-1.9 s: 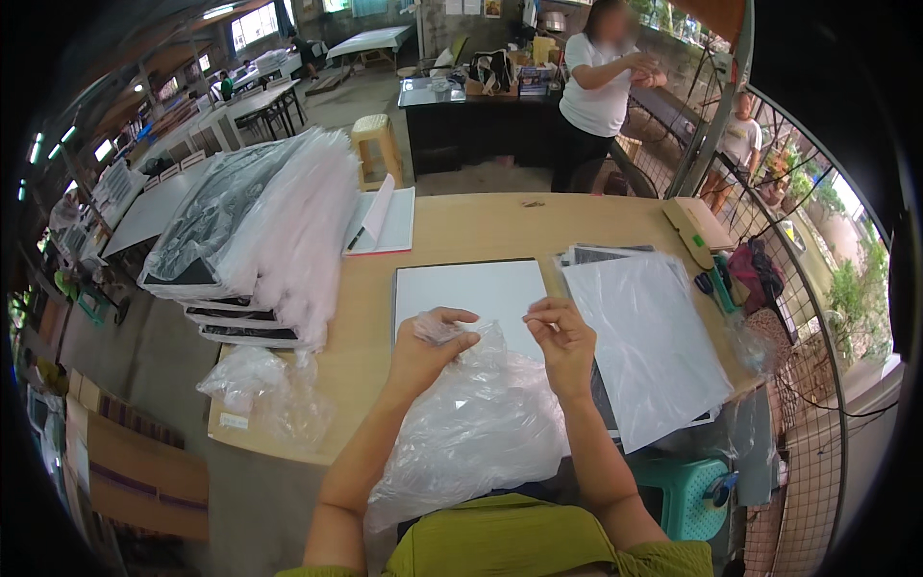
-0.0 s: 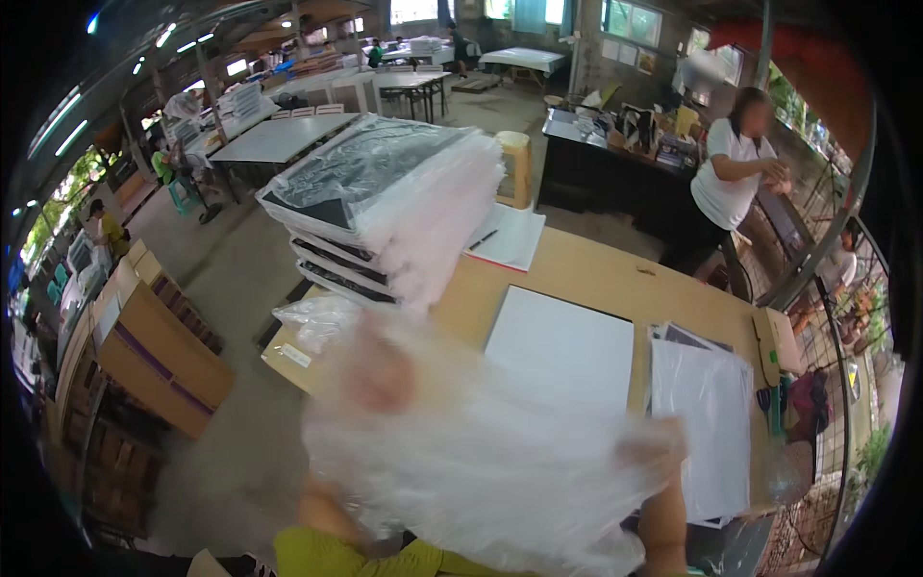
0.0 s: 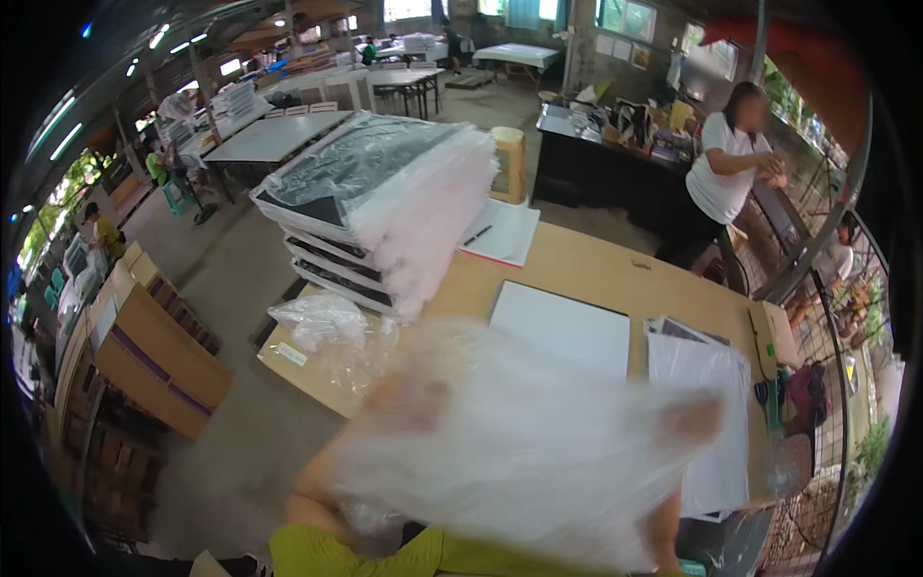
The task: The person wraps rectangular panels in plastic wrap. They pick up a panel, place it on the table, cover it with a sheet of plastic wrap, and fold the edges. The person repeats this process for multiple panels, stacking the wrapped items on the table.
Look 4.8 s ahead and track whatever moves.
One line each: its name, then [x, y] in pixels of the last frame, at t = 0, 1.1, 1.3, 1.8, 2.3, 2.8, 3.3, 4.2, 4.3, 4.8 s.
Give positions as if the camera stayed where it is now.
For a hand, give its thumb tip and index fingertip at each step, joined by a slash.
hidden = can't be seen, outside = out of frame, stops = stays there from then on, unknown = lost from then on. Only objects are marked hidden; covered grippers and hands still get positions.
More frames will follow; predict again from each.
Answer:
black and white panel: [557, 346] [557, 346] [557, 346] [557, 346] [541, 390] [539, 403] [590, 308] [536, 402] [532, 407] [534, 391]
clear plastic bag: [512, 440] [494, 473] [562, 484] [502, 461] [512, 493] [525, 488] [572, 303] [545, 335] [545, 343] [541, 369]
clear plastic bag: hidden hidden hidden hidden hidden [514, 519] [472, 368] [511, 359] [504, 379] [474, 451]
left hand: [441, 381]/[459, 403] [406, 368]/[427, 373] [409, 357]/[428, 358] [411, 389]/[416, 388] [439, 461]/[435, 434] [437, 441]/[443, 385] [374, 242]/[383, 223] [475, 340]/[472, 326] [458, 374]/[457, 359] [418, 483]/[427, 468]
right hand: [673, 401]/[650, 388] [639, 438]/[615, 435] [644, 444]/[620, 443] [644, 464]/[632, 469] [601, 494]/[616, 478] [644, 488]/[638, 472] [748, 362]/[747, 349] [627, 376]/[632, 360] [616, 414]/[615, 394] [604, 501]/[602, 485]

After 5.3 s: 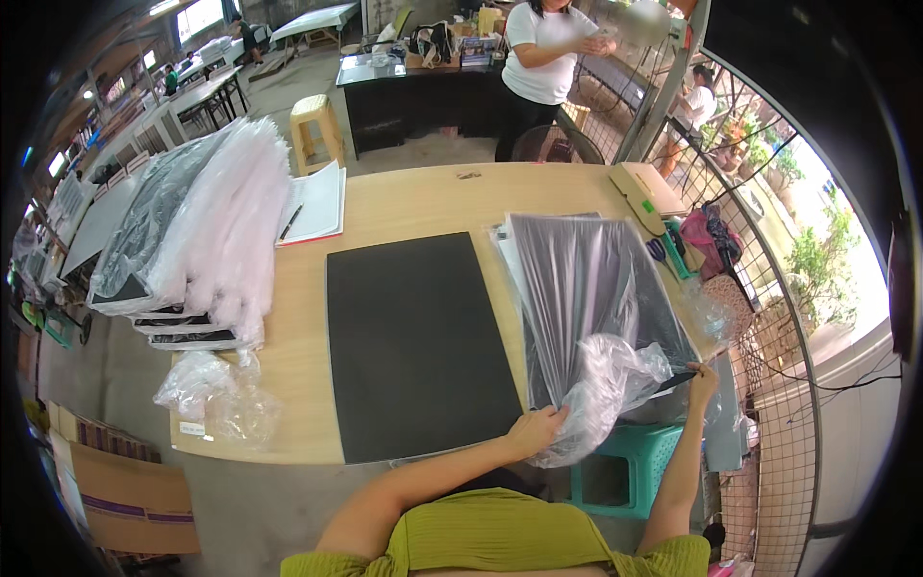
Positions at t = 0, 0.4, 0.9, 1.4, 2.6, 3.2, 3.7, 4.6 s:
clear plastic bag: [598, 300] [588, 297] [580, 295] stops
clear plastic bag: [603, 392] [592, 429] [507, 423] [379, 422] [440, 421] [398, 454] [361, 457] [291, 464]
left hand: [548, 430]/[560, 412] [550, 403]/[546, 370] [432, 319]/[461, 315] [239, 350]/[258, 342] [373, 381]/[371, 385] [347, 357]/[366, 367] [282, 394]/[282, 384] [225, 509]/[247, 501]
right hand: [696, 373]/[691, 361] [614, 397]/[632, 402] [586, 347]/[589, 310] [437, 400]/[429, 395] [486, 335]/[488, 333] [386, 394]/[374, 393] [290, 329]/[289, 330] [311, 389]/[315, 389]

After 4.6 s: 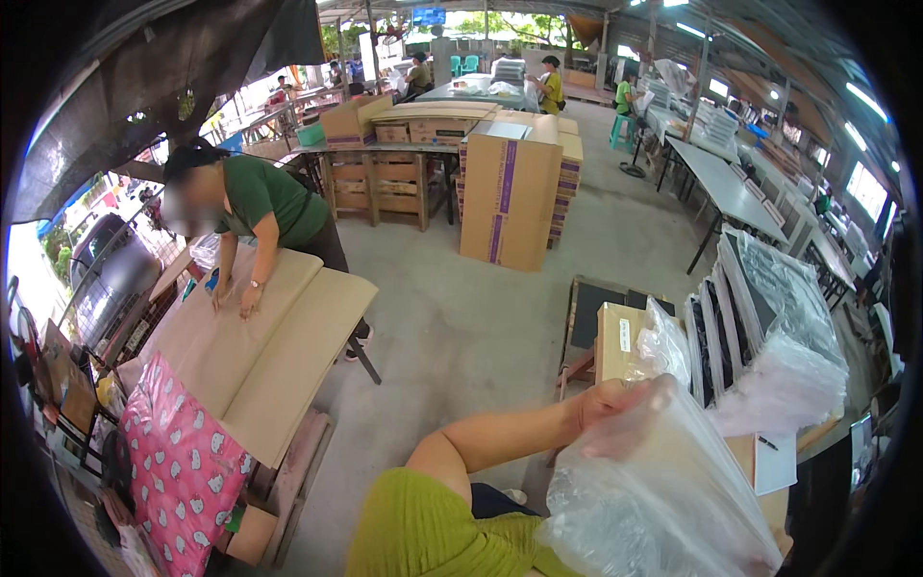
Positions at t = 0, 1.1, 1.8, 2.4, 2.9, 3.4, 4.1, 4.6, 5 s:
black and white panel: [684, 558] [684, 558] [684, 558] [663, 563] [761, 568] [702, 567] [666, 556] outside outside
clear plastic bag: [656, 490] [648, 453] [641, 543] outside [766, 566] [763, 548] [670, 555] outside outside
left hand: [641, 421]/[639, 443] [658, 433]/[664, 454] [651, 443]/[652, 462] [598, 516]/[621, 501] [787, 445]/[804, 426] [742, 475]/[772, 449] [568, 474]/[594, 478] outside [643, 526]/[662, 519]
right hand: [701, 512]/[696, 512] [701, 487]/[699, 480] outside outside unknown

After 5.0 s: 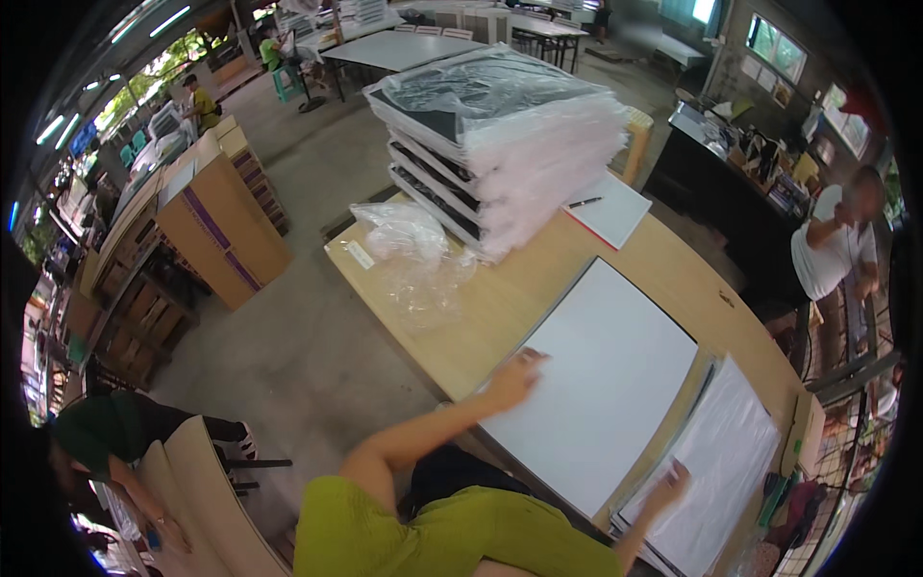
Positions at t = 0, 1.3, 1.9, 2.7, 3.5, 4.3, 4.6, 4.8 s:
clear plastic bag: hidden [552, 322] [647, 413] [646, 433] [586, 440] [605, 489] [595, 449] [520, 379]
left hand: [537, 380]/[547, 360] [531, 281]/[524, 273] [600, 317]/[581, 329] [654, 345]/[641, 338] [649, 304]/[645, 324] [494, 441]/[485, 464] [484, 368]/[499, 388] [476, 328]/[496, 349]
right hand: [664, 476]/[671, 465] [663, 316]/[660, 320] [758, 464]/[758, 462] [727, 421]/[746, 407] [660, 377]/[646, 374] [679, 492]/[667, 470] [687, 483]/[673, 464] [627, 499]/[610, 485]

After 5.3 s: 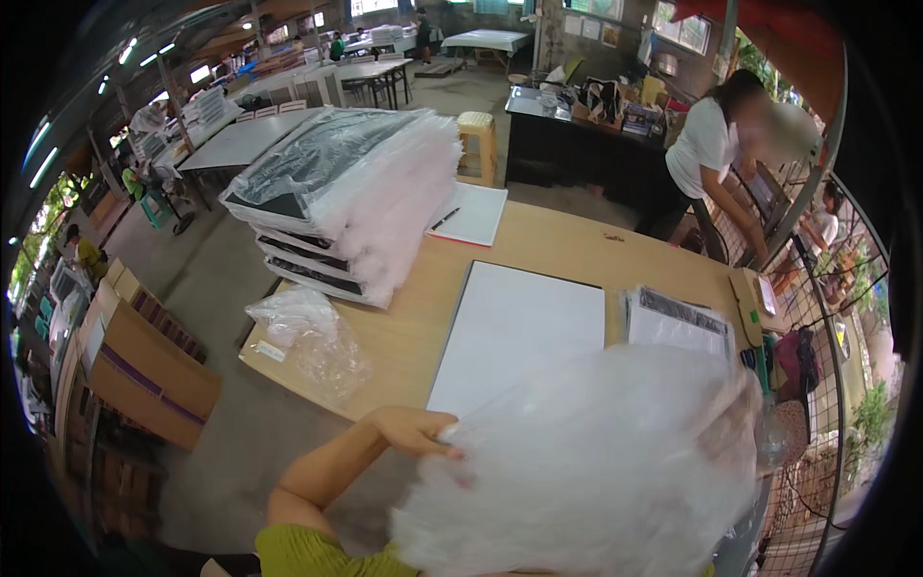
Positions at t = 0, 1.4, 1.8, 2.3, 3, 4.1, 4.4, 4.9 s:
black and white panel: [522, 346] [518, 363] [518, 374] [567, 276] [543, 342] [513, 366] [513, 377] [525, 363]
clear plastic bag: [584, 469] [500, 467] [510, 465] [562, 279] [558, 259] [526, 307] [527, 313] [535, 307]
clear plastic bag: hidden hidden [505, 502] [502, 351] [516, 369] [491, 377] [486, 378] [498, 388]
left hand: [376, 365]/[398, 371] [414, 444]/[416, 417] [422, 425]/[420, 370] [392, 244]/[380, 194] [448, 300]/[434, 237] [445, 340]/[434, 332] [443, 340]/[422, 322] [465, 345]/[448, 323]
right hand: [628, 438]/[605, 437] [591, 465]/[601, 465] [627, 466]/[622, 458] [726, 329]/[735, 316] [647, 327]/[676, 278] [604, 368]/[607, 345] [599, 355]/[611, 334] [599, 339]/[606, 322]

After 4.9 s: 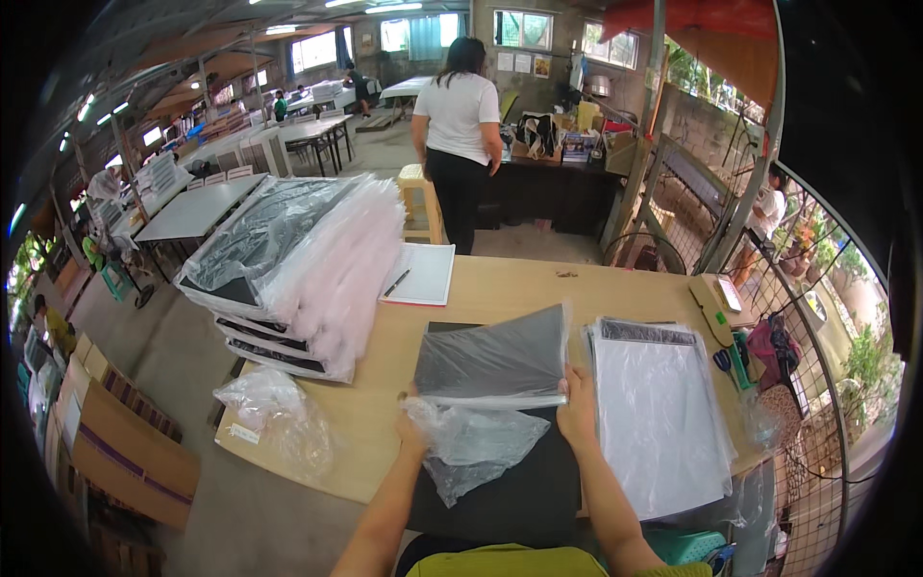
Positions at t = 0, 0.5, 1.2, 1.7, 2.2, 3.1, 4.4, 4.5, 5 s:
black and white panel: [493, 418] [488, 426] [621, 399] [645, 407] [651, 399] stops
clear plastic bag: [493, 361] [490, 381] [623, 393] [646, 404] [651, 396] stops
clear plastic bag: [473, 444] [446, 436] [577, 484] [583, 500] [552, 478] [495, 457] [571, 477] [465, 456] [508, 468]
left hand: [432, 408]/[410, 389] [396, 432]/[393, 400] [529, 500]/[538, 484] [566, 429]/[575, 399] [530, 419]/[545, 355] [425, 367]/[425, 373] [350, 415]/[400, 402] [324, 388]/[379, 368] [405, 455]/[401, 450]
right hand: [562, 383]/[567, 364] [589, 451]/[586, 417] [699, 484]/[694, 467] [673, 483]/[687, 506] [551, 422]/[543, 409] [580, 412]/[587, 384] [635, 432]/[611, 418] [632, 455]/[608, 442] [606, 465]/[600, 456]

